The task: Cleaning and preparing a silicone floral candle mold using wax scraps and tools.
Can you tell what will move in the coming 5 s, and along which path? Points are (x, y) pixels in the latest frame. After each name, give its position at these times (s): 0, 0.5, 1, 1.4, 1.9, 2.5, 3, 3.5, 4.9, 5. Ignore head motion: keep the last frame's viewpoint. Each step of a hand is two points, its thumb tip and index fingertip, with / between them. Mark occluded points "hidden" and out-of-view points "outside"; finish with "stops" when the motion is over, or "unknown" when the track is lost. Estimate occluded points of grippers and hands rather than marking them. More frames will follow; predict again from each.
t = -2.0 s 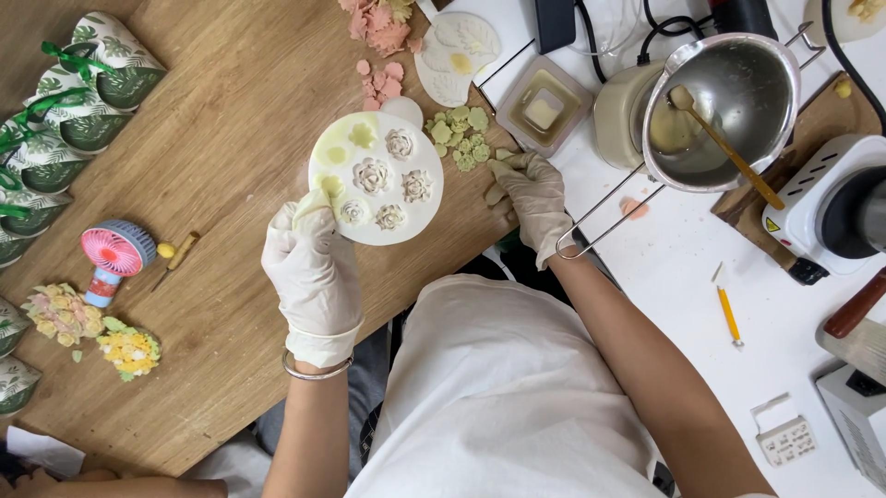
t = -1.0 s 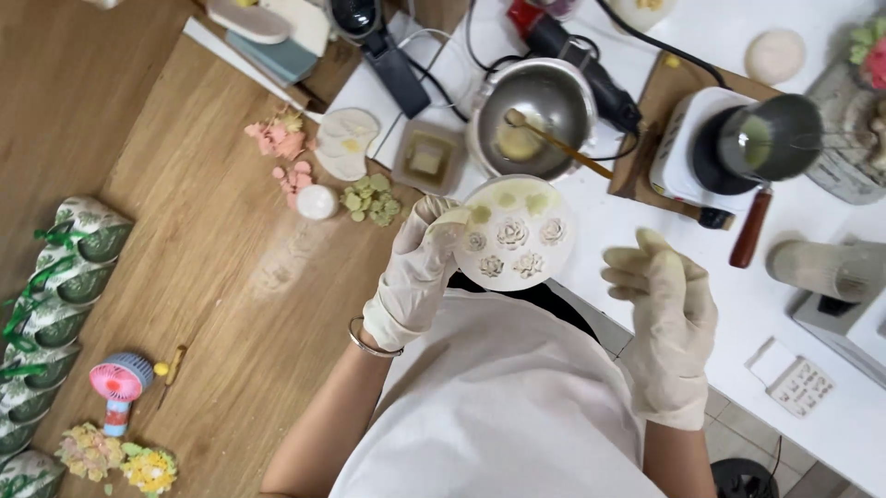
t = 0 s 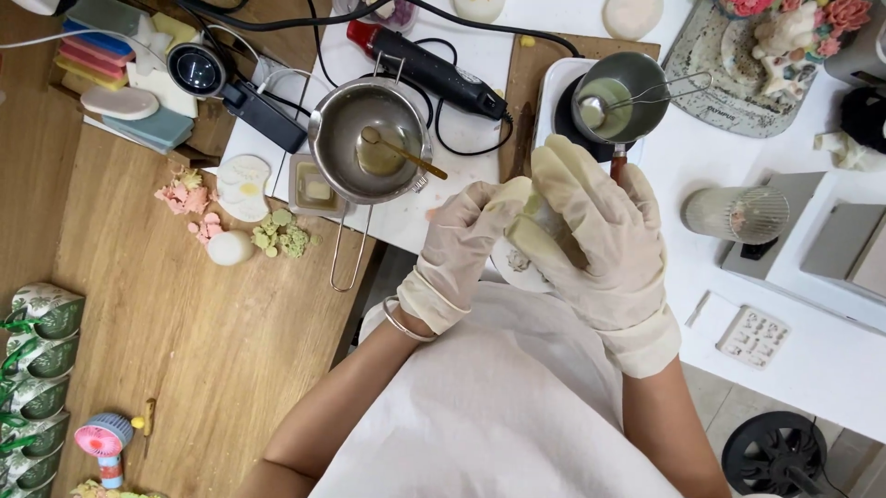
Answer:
round white silicone flower mold: (533, 242) (540, 274) (545, 284) (542, 289) (510, 278) (288, 332) (231, 356) (236, 345) (474, 256) (493, 249)
small green wax flower: hidden hidden hidden hidden hidden (454, 264) (384, 252) (334, 244) stops
small green wax flower: hidden hidden hidden hidden (524, 253) (276, 302) (213, 328) (221, 319) (482, 211) (501, 207)
green wax flower: hidden hidden hidden hidden (538, 271) (298, 300) (235, 327) (242, 316) (508, 230) (527, 225)
left hand: (513, 205)/(517, 198) (530, 229)/(526, 219) (528, 243)/(523, 229) (527, 248)/(519, 232) (474, 244)/(470, 237) (224, 322)/(246, 294) (170, 344)/(195, 323) (179, 333)/(204, 314) (419, 238)/(433, 195) (440, 231)/(453, 190)
right hand: (520, 230)/(542, 161) (523, 255)/(550, 198) (517, 271)/(545, 215) (533, 275)/(542, 230) (541, 241)/(528, 249) (421, 265)/(402, 278) (297, 247)/(304, 261) (302, 251)/(310, 257) (635, 101)/(663, 91) (639, 105)/(662, 80)

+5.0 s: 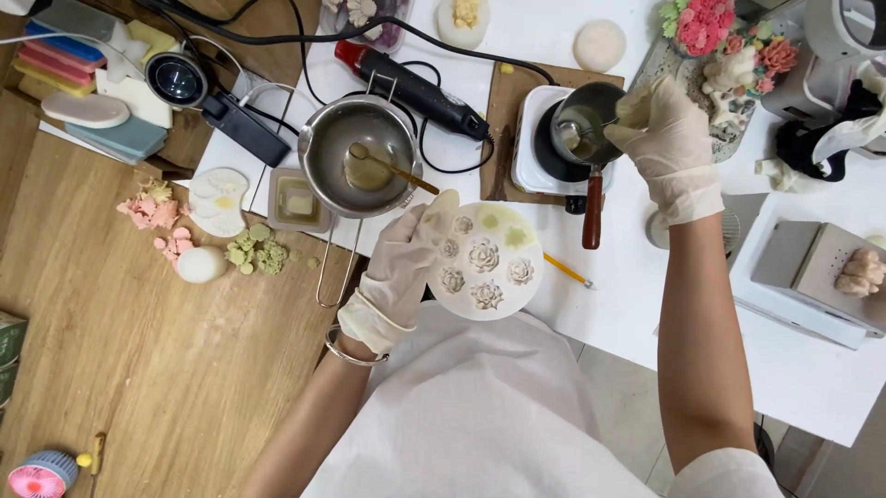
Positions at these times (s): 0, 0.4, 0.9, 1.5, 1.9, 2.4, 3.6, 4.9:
round white silicone flower mold: (483, 260) (523, 246) (531, 235) (551, 249) (535, 250) (540, 271) (587, 184) (598, 151)
yellow-handled craft knife: (561, 266) (561, 266) (561, 266) (561, 266) (561, 266) (561, 266) (561, 266) (638, 284)
small green wax flower: (490, 220) (529, 206) (539, 200) (544, 210) (547, 218) hidden hidden (604, 118)
green wax flower: (515, 237) (554, 222) (562, 212) hidden hidden hidden hidden (621, 129)
left hand: (433, 243)/(442, 204) (475, 231)/(485, 193) (494, 205)/(489, 199) (528, 222)/(535, 215) (519, 226)/(517, 205) (516, 252)/(512, 219) (590, 129)/(569, 155) (599, 93)/(600, 116)
right hand: (609, 129)/(629, 108) (640, 120)/(630, 108) (633, 158)/(621, 136) (560, 232)/(581, 189) (536, 241)/(560, 204) (541, 256)/(552, 208) (604, 145)/(616, 118) (650, 290)/(649, 287)

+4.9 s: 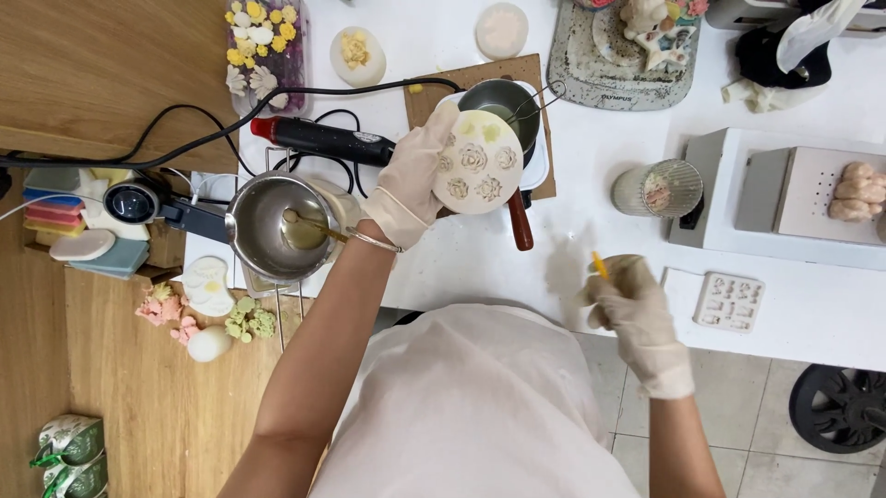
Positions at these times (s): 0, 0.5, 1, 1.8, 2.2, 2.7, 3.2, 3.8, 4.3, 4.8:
round white silicone flower mold: (475, 162) (497, 166) (502, 170) (459, 167) (465, 156) (469, 149) (471, 142) (471, 148) (464, 159) (465, 155)
yellow-handled craft knife: (599, 266) (545, 182) (538, 156) (519, 128) (491, 142) (499, 149) (507, 142) (524, 130) (543, 158) (579, 167)
small green wax flower: (468, 129) (492, 131) (501, 137) (460, 137) (469, 122) (473, 116) (469, 110) (467, 114) (462, 128) (464, 124)
green wax flower: (490, 133) (513, 135) (497, 141) (476, 148) (481, 139) (487, 128) (486, 119) (486, 123) (481, 137) (482, 133)
left hand: (447, 110)/(469, 125) (469, 121)/(478, 109) (483, 118)/(499, 126) (425, 123)/(420, 68) (427, 77)/(441, 98) (439, 74)/(460, 114) (432, 73)/(459, 102) (429, 85)/(451, 104) (418, 84)/(448, 115) (421, 79)/(445, 112)
right hand: (593, 278)/(594, 274) (541, 203)/(549, 155) (531, 183)/(531, 156) (527, 148)/(521, 124) (498, 176)/(489, 138) (505, 188)/(511, 140) (511, 188)/(526, 131) (526, 174)/(539, 118) (550, 165)/(554, 174) (575, 166)/(577, 176)

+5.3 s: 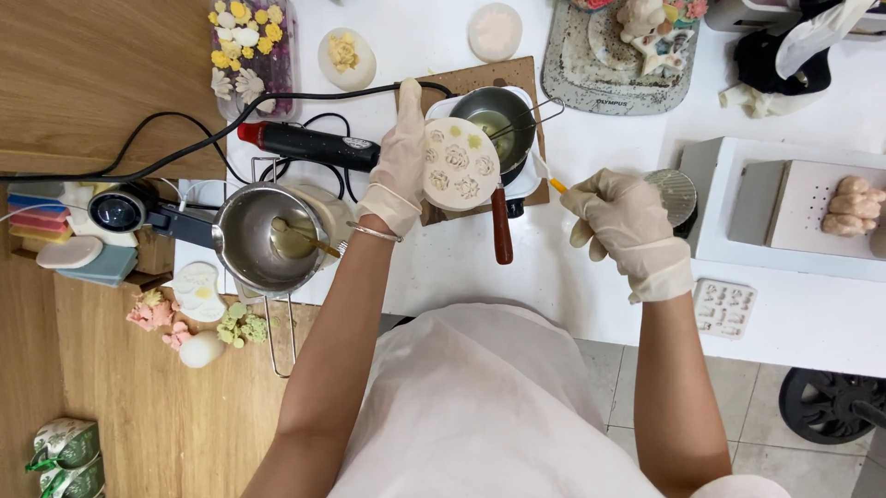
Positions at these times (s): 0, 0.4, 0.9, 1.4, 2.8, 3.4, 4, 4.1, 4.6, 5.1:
round white silicone flower mold: (458, 163) (446, 170) (478, 206) (469, 209) (472, 230) (488, 226) (489, 224) (491, 218) (487, 188) (490, 188)
yellow-handled craft knife: (566, 192) (586, 250) hidden hidden (560, 309) stops
small green wax flower: (454, 131) (441, 137) (468, 172) hidden (478, 200) (492, 195) (507, 197) (509, 191) hidden hidden
green wax flower: (473, 141) (463, 145) (492, 177) hidden hidden (510, 213) (520, 218) (520, 212) hidden hidden
left hand: (419, 119)/(413, 87) (417, 138)/(395, 87) (441, 163)/(456, 146) (453, 162)/(463, 172) (460, 179)/(472, 188) (488, 169)/(489, 188) (510, 165)/(493, 181) (511, 161)/(491, 171) (498, 113)/(439, 104) (509, 173)/(488, 149)
right hand: (572, 193)/(570, 203) (581, 261)/(597, 251) (488, 200)/(521, 144) (469, 198)/(484, 154) (499, 221)/(497, 193) (508, 171)/(491, 175) (524, 167)/(498, 176) (524, 162)/(500, 172) (523, 147)/(518, 160) (534, 143)/(519, 148)

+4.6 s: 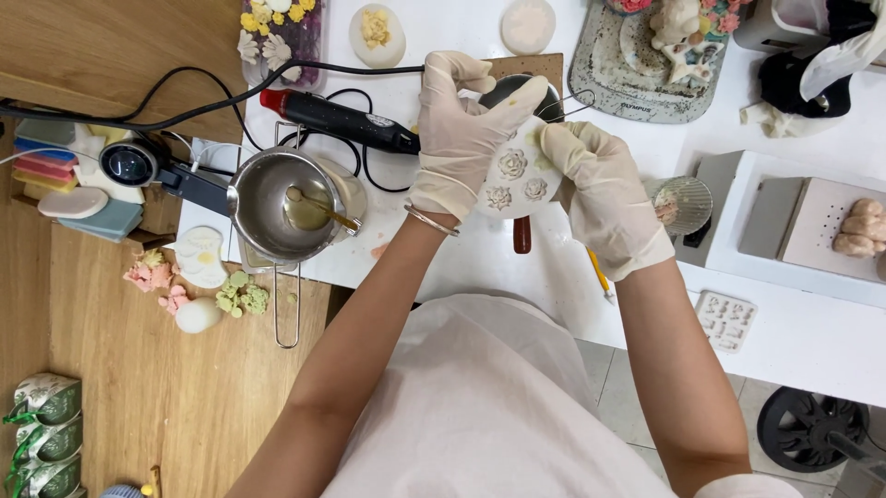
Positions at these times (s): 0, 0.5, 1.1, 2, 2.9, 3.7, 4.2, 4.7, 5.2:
round white silicone flower mold: (516, 166) (522, 165) (545, 159) (549, 166) (547, 177) (552, 187) (540, 167) (521, 187) (522, 194)
small green wax flower: hidden hidden (561, 131) hidden hidden (572, 154) (546, 139) (544, 153) (548, 160)
green wax flower: hidden hidden (570, 156) hidden hidden (586, 175) hidden hidden hidden
left hand: (538, 89)/(479, 75) (544, 150)/(529, 121) (523, 151)/(528, 120) (563, 174)/(548, 135) (559, 167)/(536, 148) (543, 158)/(537, 116) (513, 152)/(520, 141) (514, 162)/(525, 141) (526, 173)/(528, 147)
right hand: (556, 128)/(548, 142) (571, 123)/(554, 128) (596, 112)/(574, 107) (600, 127)/(582, 126) (578, 143)/(569, 144) (602, 126)/(596, 127) (541, 146)/(546, 130) (531, 167)/(560, 140) (541, 181)/(564, 163)

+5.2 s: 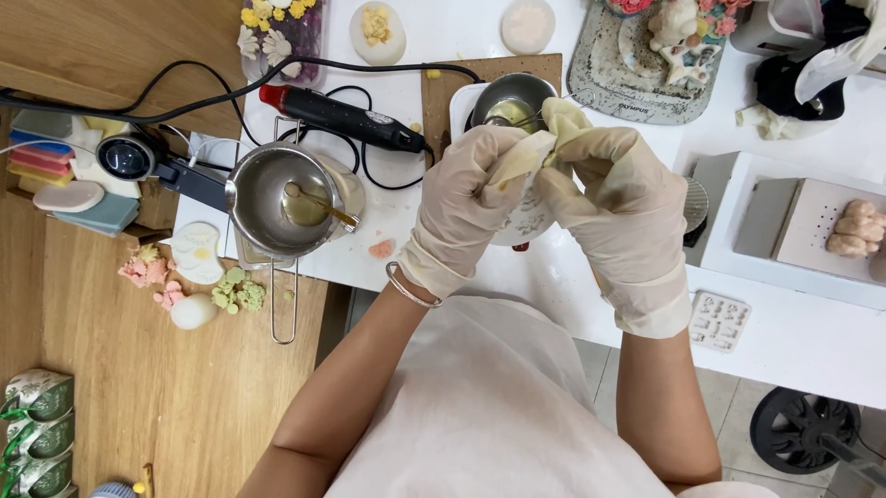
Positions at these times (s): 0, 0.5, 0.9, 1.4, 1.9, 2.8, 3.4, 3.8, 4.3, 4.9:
round white silicone flower mold: (523, 190) (522, 188) (480, 209) (192, 316) (141, 424) (176, 387) (302, 291) (435, 240) (512, 178) (509, 155)
small green wax flower: (550, 158) (559, 148) (532, 158) (339, 299) (318, 292) (296, 284) stops
green wax flower: hidden hidden (504, 184) (189, 283) (127, 402) (162, 364) (294, 261) (434, 204) (523, 138) (542, 119)
left hand: (527, 169)/(530, 144) (528, 170)/(521, 141) (466, 179)/(464, 176) (126, 311)/(146, 304) (90, 435)/(97, 427) (129, 395)/(148, 383) (279, 254)/(295, 253) (412, 185)/(432, 189) (500, 118)/(512, 136) (531, 92)/(538, 115)
right hand: (542, 177)/(565, 160) (568, 165)/(573, 156) (539, 169)/(536, 167) (320, 308)/(313, 307) (279, 311)/(283, 309) (286, 299)/(292, 275) (296, 250)/(303, 240) (448, 183)/(458, 162) (510, 168)/(538, 118) (548, 140)/(548, 127)

